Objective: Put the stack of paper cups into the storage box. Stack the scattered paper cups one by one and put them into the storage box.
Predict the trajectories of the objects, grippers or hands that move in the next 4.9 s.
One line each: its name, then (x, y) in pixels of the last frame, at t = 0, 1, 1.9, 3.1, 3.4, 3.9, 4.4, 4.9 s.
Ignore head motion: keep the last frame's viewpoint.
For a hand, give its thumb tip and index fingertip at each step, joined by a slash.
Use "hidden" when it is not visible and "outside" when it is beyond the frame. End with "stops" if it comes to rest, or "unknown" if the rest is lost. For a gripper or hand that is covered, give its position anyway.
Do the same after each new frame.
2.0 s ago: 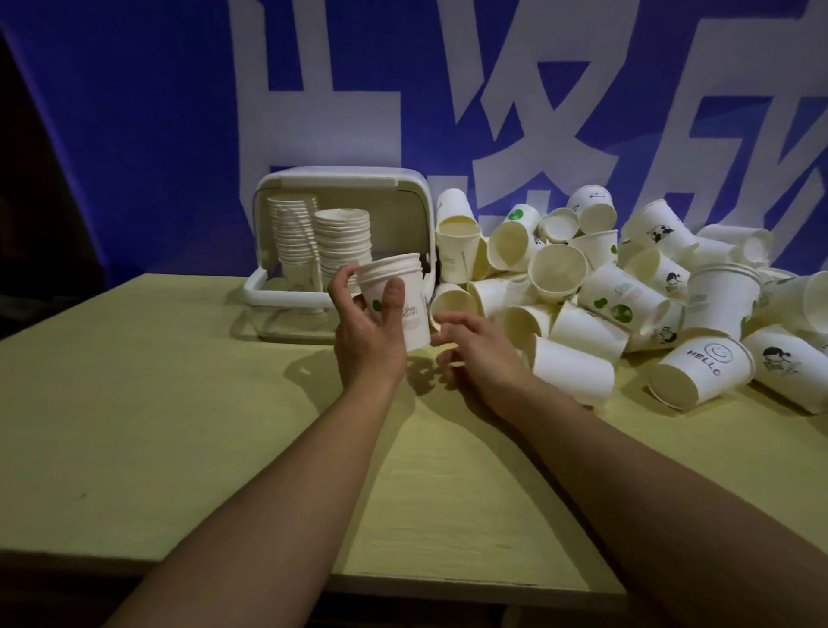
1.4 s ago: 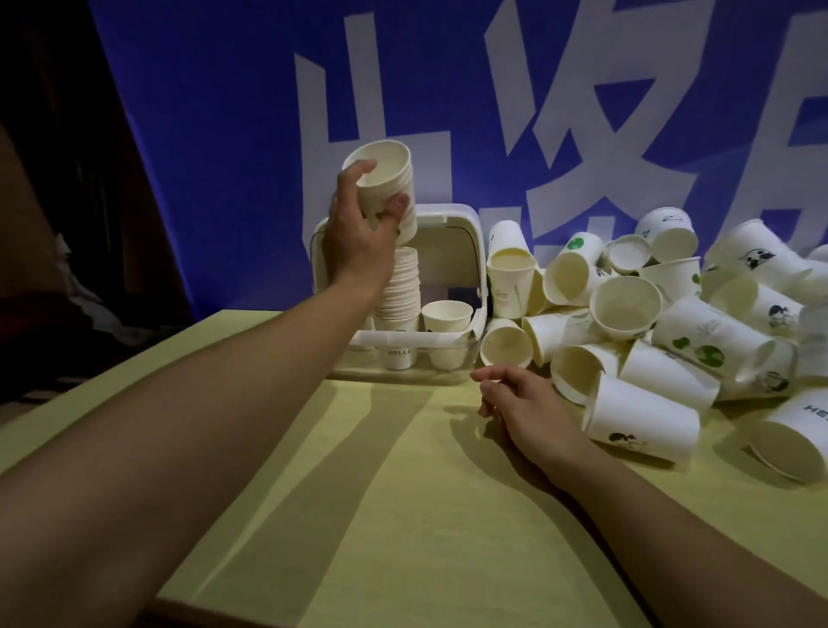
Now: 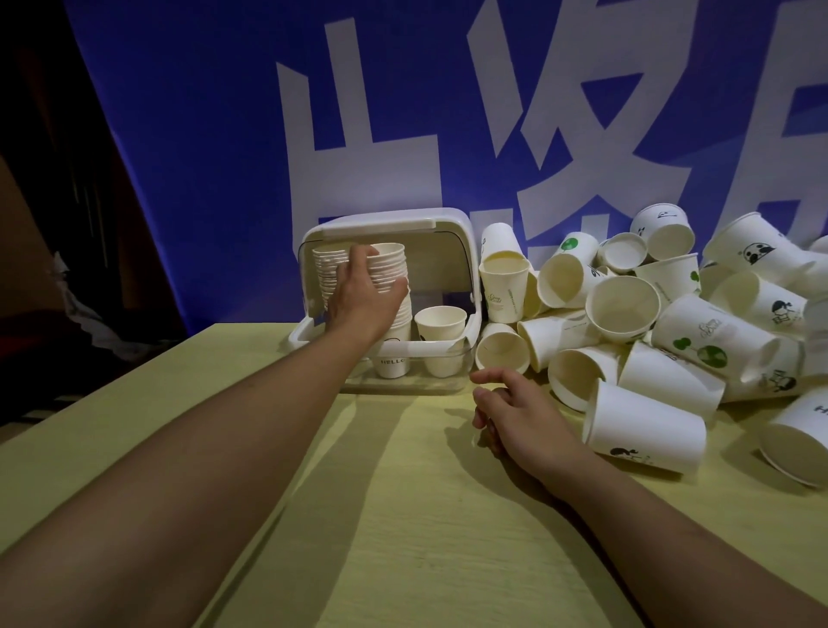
short stack of white paper cups: (384, 276) (389, 260) (384, 259) (393, 270) stops
paper cup with pigtailed girl print: (646, 429) (646, 429) (646, 429) (613, 416) (584, 442) (596, 443) (622, 457) (587, 438)
paper cup with HELLO smiley: (798, 439) (798, 439) (798, 439) (798, 439) (798, 439) (806, 406) (664, 380) hidden
left hand: (403, 275)/(374, 252) (411, 277)/(363, 257) (406, 269)/(367, 265) (592, 371)/(584, 349) (645, 422)/(592, 350) (670, 447)/(608, 347) (702, 503)/(619, 334) (658, 442)/(600, 375)
right hand: (475, 385)/(465, 372) (475, 389)/(463, 376) (474, 391)/(459, 380) (606, 415)/(648, 391) (759, 372)/(759, 372) (756, 403)/outside (679, 387)/(721, 335) outside/(807, 374)

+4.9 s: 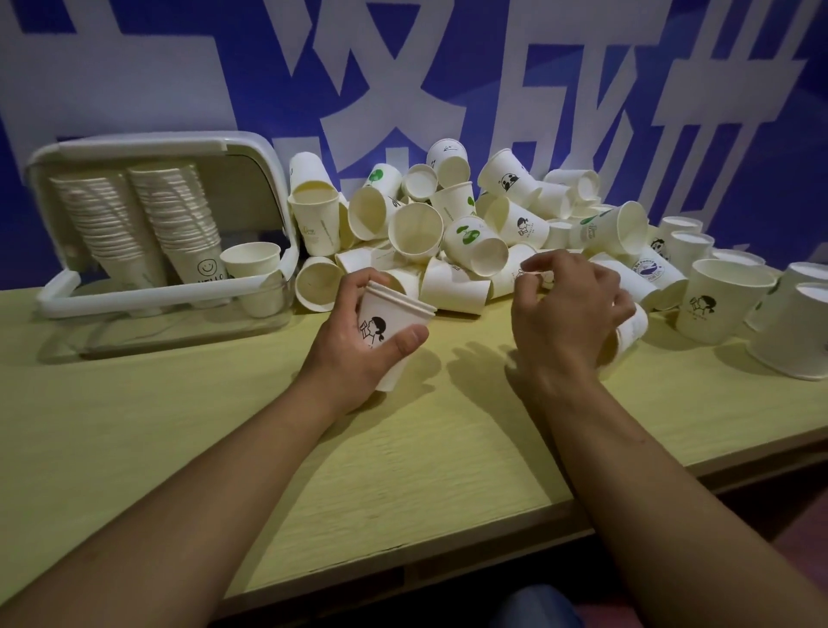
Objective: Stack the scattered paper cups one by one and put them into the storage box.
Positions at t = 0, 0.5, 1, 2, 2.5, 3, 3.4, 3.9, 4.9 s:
paper cup with pigtailed girl print: (387, 337) (393, 332) (400, 337) (685, 321) (708, 342) (725, 358) (719, 345) (644, 318) (655, 328)
paper cup with faint gray lettering: (621, 329) (590, 309) (479, 272) hidden hidden hidden hidden hidden hidden
paper cup with round blue logo: (794, 331) (794, 331) (794, 331) (825, 335) outside (824, 241) (776, 256) hidden hidden
paper cup with cartoon girl print: (721, 300) (721, 300) (721, 300) (721, 300) (721, 300) (721, 301) (720, 301) (720, 301) (673, 267)
left hand: (433, 326)/(390, 280) (428, 322)/(401, 255) (436, 340)/(415, 258) (720, 303)/(703, 239) (742, 327)/(717, 266) (756, 336)/(722, 252) (754, 318)/(709, 231) (664, 285)/(632, 245) (676, 290)/(645, 221)
right hand: (535, 270)/(525, 262) (516, 323)/(536, 302) (504, 271)/(531, 226) (758, 288)/(768, 261) (800, 319)/outside (804, 260)/outside (756, 271)/(790, 220) (717, 293)/(783, 258) (711, 268)/(706, 235)

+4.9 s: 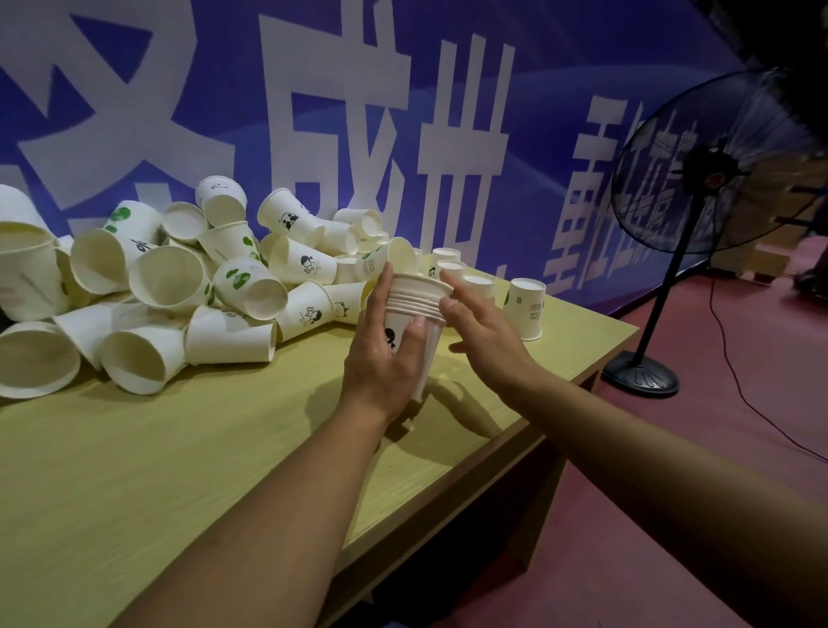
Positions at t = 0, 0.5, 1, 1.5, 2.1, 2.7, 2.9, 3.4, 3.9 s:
paper cup with pigtailed girl print: (409, 350) (413, 349) (419, 352) (421, 354) (442, 369) (398, 349) (395, 349) (396, 350) (400, 353)
paper cup with green leaf print: (524, 309) (520, 305) (521, 317) (509, 338) (487, 271) hidden hidden hidden hidden
paper cup with green leaf print: (477, 293) (477, 293) (477, 293) (477, 293) (474, 299) (472, 304) (471, 302) (477, 312) (494, 330)
left hand: (420, 313)/(389, 255) (423, 314)/(403, 273) (428, 319)/(408, 275) (431, 320)/(411, 276) (456, 339)/(445, 285) (397, 313)/(376, 268) (392, 309)/(369, 268) (398, 311)/(377, 271) (401, 315)/(385, 276)
right hand: (443, 292)/(440, 264) (497, 295)/(517, 265) (529, 289)/(538, 290) (491, 308)/(506, 314) (482, 255)/(516, 235) (462, 295)/(471, 270) (463, 303)/(481, 277) (471, 311)/(487, 268) (485, 330)/(488, 286)

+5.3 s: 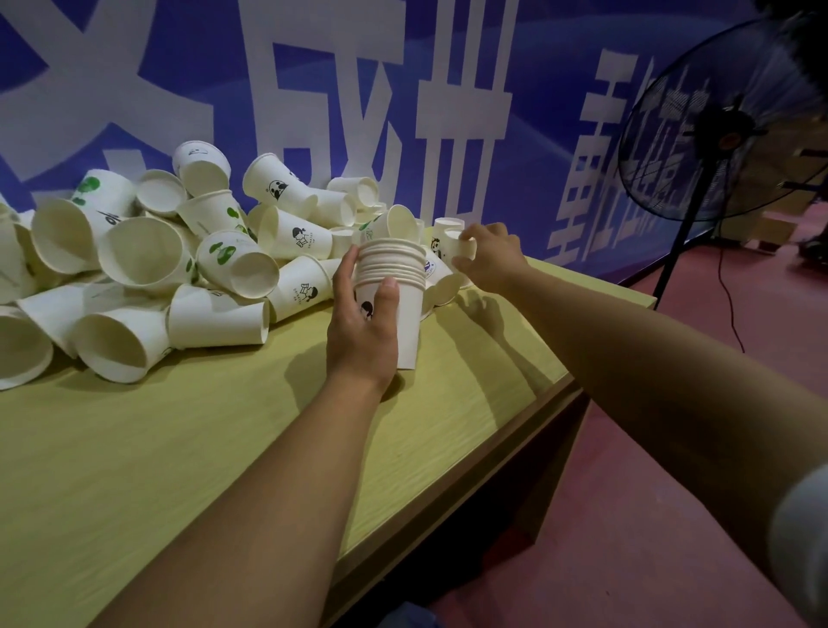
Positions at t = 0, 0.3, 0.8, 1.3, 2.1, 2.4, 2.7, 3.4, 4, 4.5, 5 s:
paper cup with pigtailed girl print: (389, 321) (391, 321) (393, 326) (410, 332) (403, 328) (404, 328) (403, 328) (401, 330) (357, 323) (347, 319) (364, 318)
paper cup with round blue logo: (463, 254) (483, 269) (519, 298) (510, 220) hidden hidden hidden hidden hidden hidden hidden
paper cup with blue logo and lettering: (440, 280) (440, 280) (440, 280) (440, 280) (494, 263) (491, 268) (496, 271) (418, 204) hidden hidden hidden
paper cup with green print and lettering: (389, 227) (389, 227) (389, 227) (389, 227) (389, 227) (389, 227) (389, 227) (389, 227) (389, 227) (390, 229) (382, 197)
left hand: (383, 277)/(353, 245) (383, 275)/(355, 245) (391, 280)/(362, 246) (419, 288)/(391, 244) (411, 282)/(381, 239) (408, 282)/(380, 244) (407, 283)/(380, 246) (409, 282)/(377, 243) (384, 271)/(312, 216) (375, 269)/(298, 212) (400, 273)/(331, 211)
right hand: (454, 258)/(464, 234) (481, 257)/(492, 246) (510, 309)/(506, 261) (497, 228)/(535, 185) (476, 244)/(476, 239) (485, 263)/(495, 251) (480, 279)/(503, 228) (418, 215)/(444, 177) (398, 232)/(393, 211) (376, 249)/(398, 199) (389, 163)/(375, 140)

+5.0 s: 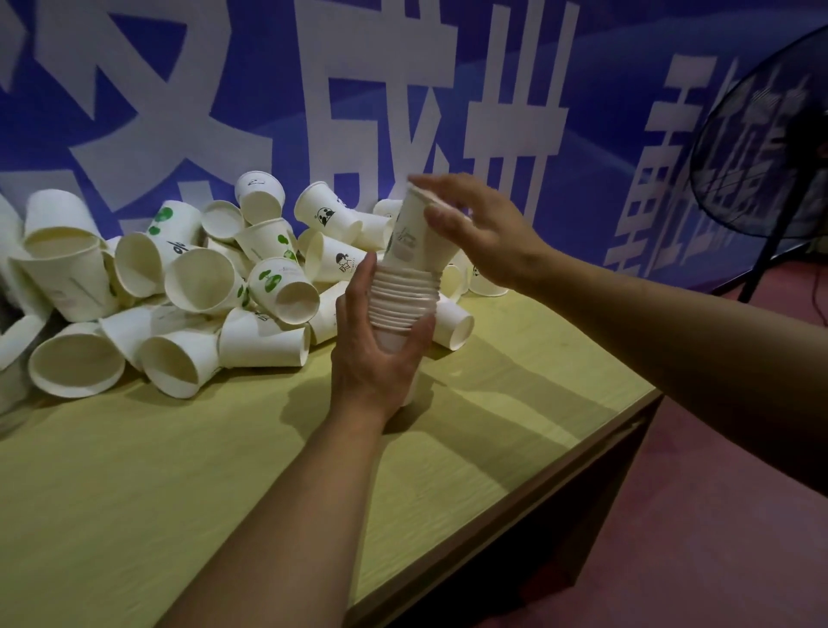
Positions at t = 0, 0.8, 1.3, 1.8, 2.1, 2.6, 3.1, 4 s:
paper cup with pigtailed girl print: (395, 355) (383, 361) (405, 367) (387, 360) (388, 360) (392, 361) (386, 363) (434, 389)
paper cup with cartoon girl print: (450, 322) (451, 328) (445, 215) hidden hidden hidden hidden hidden
paper cup with panda print: (486, 280) (486, 280) (486, 280) (486, 280) (486, 280) (487, 271) (491, 299) (475, 227)
left hand: (432, 312)/(367, 249) (403, 304)/(344, 255) (431, 305)/(387, 253) (400, 297)/(344, 246) (395, 294)/(339, 246) (406, 295)/(348, 248) (398, 296)/(341, 250) (455, 325)/(405, 256)
right hand: (426, 202)/(415, 176) (430, 314)/(432, 277) (444, 203)/(473, 166) (434, 256)/(430, 230) (487, 273)/(498, 239) (491, 277)/(502, 240) (499, 275)/(517, 259) (460, 244)/(476, 172)

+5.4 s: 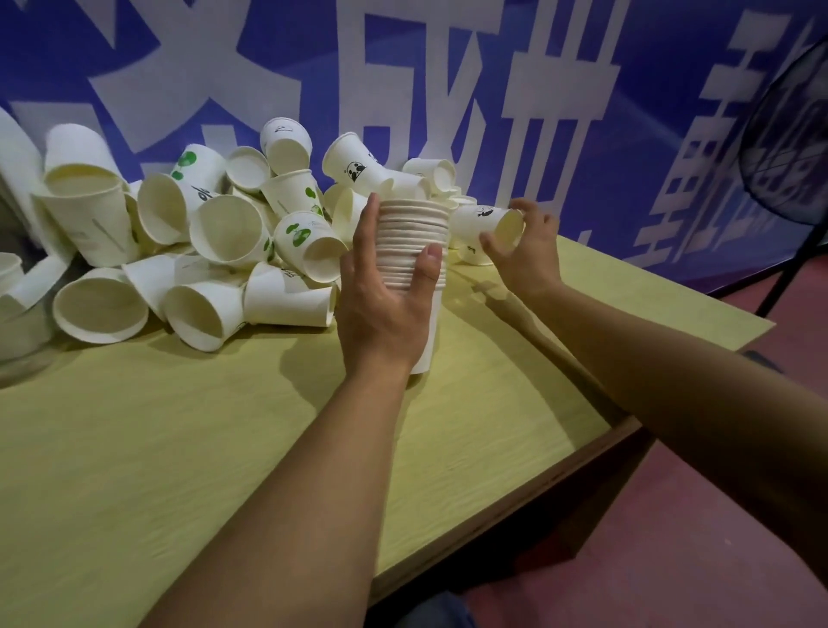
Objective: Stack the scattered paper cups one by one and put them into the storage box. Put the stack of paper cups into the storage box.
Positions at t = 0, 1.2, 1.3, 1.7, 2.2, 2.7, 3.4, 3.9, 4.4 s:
paper cup with pigtailed girl print: (408, 324) (179, 393) (65, 407) outside outside outside outside stops
left hand: (434, 244)/(373, 194) (239, 318)/(145, 198) (142, 313)/(27, 199) outside outside outside outside outside outside
right hand: (484, 232)/(513, 199) (137, 226)/(160, 189) (57, 215)/(86, 182) (34, 333)/(23, 349) (59, 343)/(29, 355) (55, 346)/(25, 359) (45, 357)/(14, 369) (36, 362)/(2, 375) (34, 362)/(5, 375)

